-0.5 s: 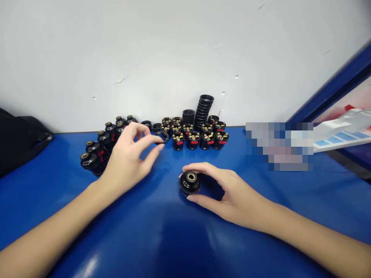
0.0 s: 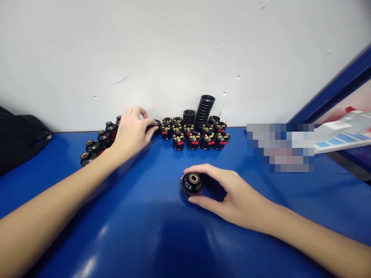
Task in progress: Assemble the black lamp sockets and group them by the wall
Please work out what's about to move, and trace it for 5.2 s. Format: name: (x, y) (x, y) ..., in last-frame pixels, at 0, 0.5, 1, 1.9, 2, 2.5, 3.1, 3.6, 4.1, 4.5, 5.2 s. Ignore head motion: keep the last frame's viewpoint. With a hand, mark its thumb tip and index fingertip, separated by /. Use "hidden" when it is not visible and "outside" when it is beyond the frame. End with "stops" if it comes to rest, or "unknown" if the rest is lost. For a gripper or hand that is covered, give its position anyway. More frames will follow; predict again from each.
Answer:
black lamp socket with red switch: (192, 187) (192, 187) (191, 186) (192, 186) (192, 186) (199, 180) (201, 192) (197, 189) (196, 178) (195, 181) (198, 174)
black domed socket cap: (192, 181) (192, 180) (192, 180) (192, 181) (192, 181) (185, 174) hidden hidden hidden hidden (173, 157)
left hand: (155, 127)/(155, 124) (157, 127)/(158, 125) (158, 126)/(159, 125) (165, 132)/(159, 128) (165, 133)/(159, 128) (179, 142)/(175, 146) (190, 175)/(178, 192) (187, 168)/(176, 194) (181, 163)/(172, 187) (183, 165)/(173, 189) (172, 145)/(171, 164)
right hand: (191, 197)/(185, 174) (191, 198)/(185, 174) (191, 199)/(185, 175) (190, 199)/(184, 175) (191, 199)/(184, 175) (193, 190)/(189, 181) (192, 198)/(194, 200) (195, 193)/(185, 182) (197, 186)/(193, 183) (199, 189)/(202, 192) (198, 182)/(194, 160)

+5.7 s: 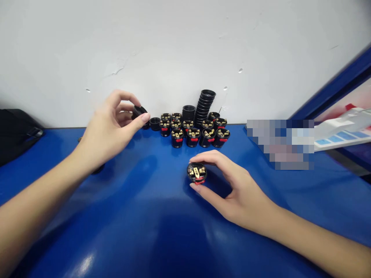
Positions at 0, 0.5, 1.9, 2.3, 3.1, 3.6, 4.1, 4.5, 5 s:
black lamp socket with red switch: (197, 174) (194, 176) (174, 165) (164, 142) (166, 139) stops
black lamp socket with red switch: (121, 128) (121, 128) (121, 128) (121, 128) hidden hidden (190, 168) (192, 169) (193, 171)
left hand: (152, 117)/(142, 108) (148, 120)/(140, 119) (178, 171)/(179, 159) (162, 144)/(168, 136) (127, 129)/(129, 131) (164, 158)/(161, 155) (189, 173)/(192, 161) (190, 175)/(192, 168) (191, 170)/(191, 171)
right hand: (196, 181)/(191, 165) (197, 184)/(193, 165) (197, 186)/(187, 178) (195, 188)/(183, 173) (196, 190)/(186, 174) (193, 189)/(185, 163) (197, 174)/(193, 165) (198, 179)/(194, 167) (196, 186)/(194, 164)

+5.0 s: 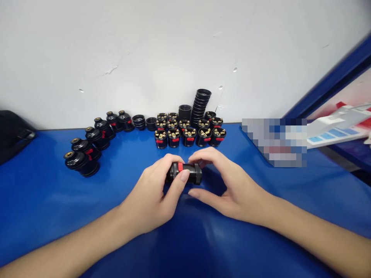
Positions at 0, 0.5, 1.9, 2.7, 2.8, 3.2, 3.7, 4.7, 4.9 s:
black plastic ring: (198, 174) (196, 172) (193, 169) stops
left hand: (187, 171)/(187, 171) (185, 171)/(186, 170) (183, 168)/(184, 167) stops
right hand: (192, 187)/(189, 164) (192, 184)/(189, 158) (193, 180)/(190, 160) (192, 181)/(190, 159) (192, 180)/(190, 159) (193, 180)/(190, 158) (192, 178)/(191, 158) (192, 180)/(188, 161) (194, 176)/(189, 163)

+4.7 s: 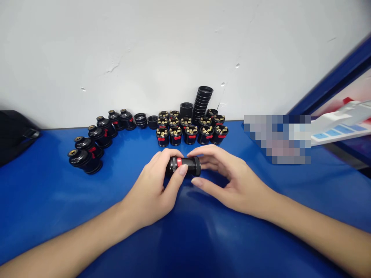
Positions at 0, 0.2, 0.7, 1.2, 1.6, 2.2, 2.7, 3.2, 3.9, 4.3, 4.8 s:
black lamp socket with red switch: (185, 165) (185, 164) (184, 165) (185, 165) (185, 166) (185, 166) (184, 166) (177, 170) (182, 175) (184, 177) (184, 177)
black plastic ring: (197, 166) (198, 165) (196, 167) (197, 168) (197, 167) (198, 171) (198, 172) (209, 157) (200, 169) (172, 135) (151, 114)
black domed socket cap: (172, 164) (172, 164) (170, 163) (171, 164) (170, 163) (170, 164) (166, 165) (174, 166) (181, 168) (185, 170) (185, 170)
left hand: (185, 166)/(186, 163) (185, 165)/(186, 162) (183, 163)/(183, 162) (184, 163)/(184, 163) (183, 162)/(183, 163) (183, 160)/(182, 165) (180, 157)/(180, 168) (189, 172)/(180, 164) (185, 177)/(196, 167) (166, 144)/(171, 141) (152, 115)/(152, 115)
right hand: (194, 176)/(190, 158) (196, 172)/(191, 160) (197, 176)/(193, 161) (197, 176)/(191, 163) (196, 176)/(191, 160) (199, 176)/(190, 167) (201, 174)/(191, 173) (205, 167)/(198, 142) (205, 183)/(209, 144) (192, 192)/(188, 149) (191, 191)/(183, 155)

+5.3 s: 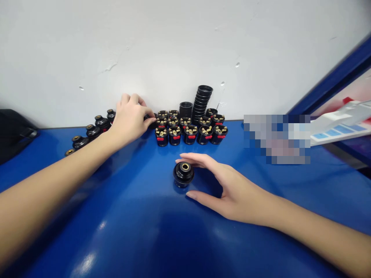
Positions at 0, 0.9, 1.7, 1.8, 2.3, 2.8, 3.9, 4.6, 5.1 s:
black lamp socket with red switch: (183, 178) (194, 172) (190, 191) (189, 190) (184, 188) (191, 183) (192, 186) (192, 171) (193, 169)
black domed socket cap: (184, 170) (178, 169) hidden hidden hidden hidden hidden (156, 145) (125, 121)
left hand: (153, 119)/(153, 119) (189, 175)/(185, 171) (179, 168)/(173, 192) (179, 167)/(172, 192) (175, 159)/(165, 194) (175, 162)/(171, 190) (177, 163)/(172, 190) (151, 130)/(162, 146) (132, 113)/(135, 114)
right hand: (190, 192)/(181, 158) (190, 184)/(185, 173) (186, 200)/(183, 190) (186, 201)/(184, 189) (198, 191)/(184, 178) (188, 190)/(186, 182) (188, 199)/(182, 178) (199, 175)/(210, 181) (196, 178)/(204, 170)

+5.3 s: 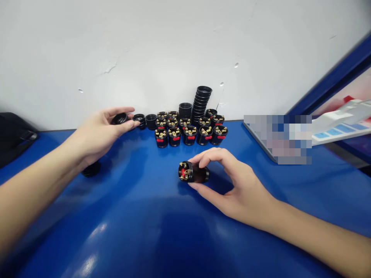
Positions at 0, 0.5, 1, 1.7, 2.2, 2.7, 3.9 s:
black lamp socket with red switch: (192, 172) (192, 173) (192, 175) (191, 174) (190, 171) (190, 170) (136, 132)
black domed socket cap: (120, 120) (134, 105) (139, 112) stops
left hand: (135, 121)/(136, 109) (141, 109)/(144, 101) (143, 119)/(141, 117) (140, 119)/(140, 119) (140, 115)/(141, 119) (177, 172)/(185, 151) (135, 133)/(136, 133)
right hand: (196, 180)/(202, 171) (196, 183)/(200, 171) (194, 184)/(199, 172) (195, 182)/(191, 163) (195, 181)/(190, 160) (195, 181)/(186, 163) (192, 192)/(181, 181)

